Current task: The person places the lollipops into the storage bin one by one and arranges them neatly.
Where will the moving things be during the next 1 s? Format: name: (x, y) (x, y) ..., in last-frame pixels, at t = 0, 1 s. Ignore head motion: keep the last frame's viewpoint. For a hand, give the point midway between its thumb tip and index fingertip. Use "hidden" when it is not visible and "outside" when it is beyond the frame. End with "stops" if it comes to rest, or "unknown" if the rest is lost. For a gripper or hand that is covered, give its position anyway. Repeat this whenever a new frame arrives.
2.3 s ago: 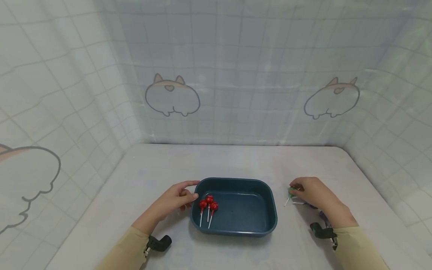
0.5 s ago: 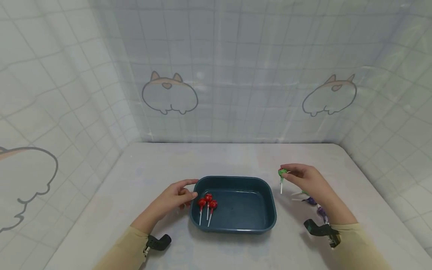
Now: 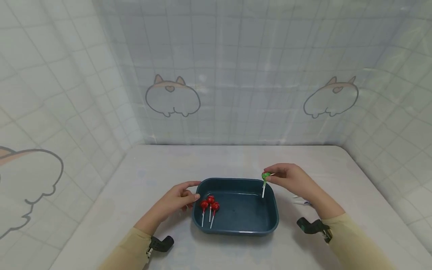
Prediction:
green lollipop: (265, 178) (235, 184)
right hand: (260, 177) (228, 184)

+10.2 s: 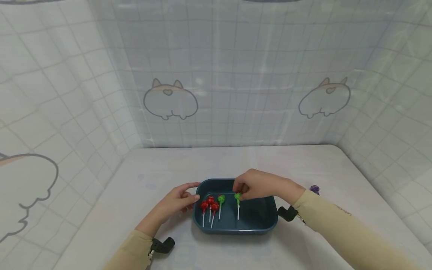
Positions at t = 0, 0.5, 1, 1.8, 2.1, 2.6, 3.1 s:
green lollipop: (238, 198) (225, 199) (224, 204) stops
right hand: (231, 198) (219, 199) (219, 206) (219, 208) (219, 207) (223, 192) (239, 180)

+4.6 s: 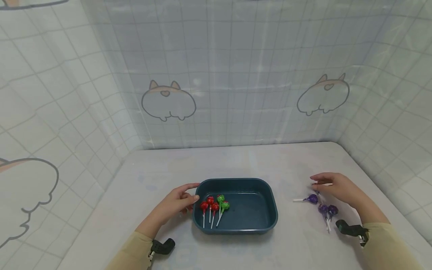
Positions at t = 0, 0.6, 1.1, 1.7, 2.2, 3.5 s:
purple lollipop: (316, 188) (316, 187) (318, 181) (298, 174) (278, 174) (235, 192)
right hand: (308, 184) (309, 190) (312, 182) (293, 174) (273, 174) (228, 192)

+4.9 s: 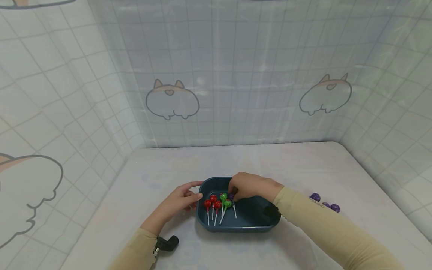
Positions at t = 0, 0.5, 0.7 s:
right hand: (226, 200) (228, 197) (230, 190)

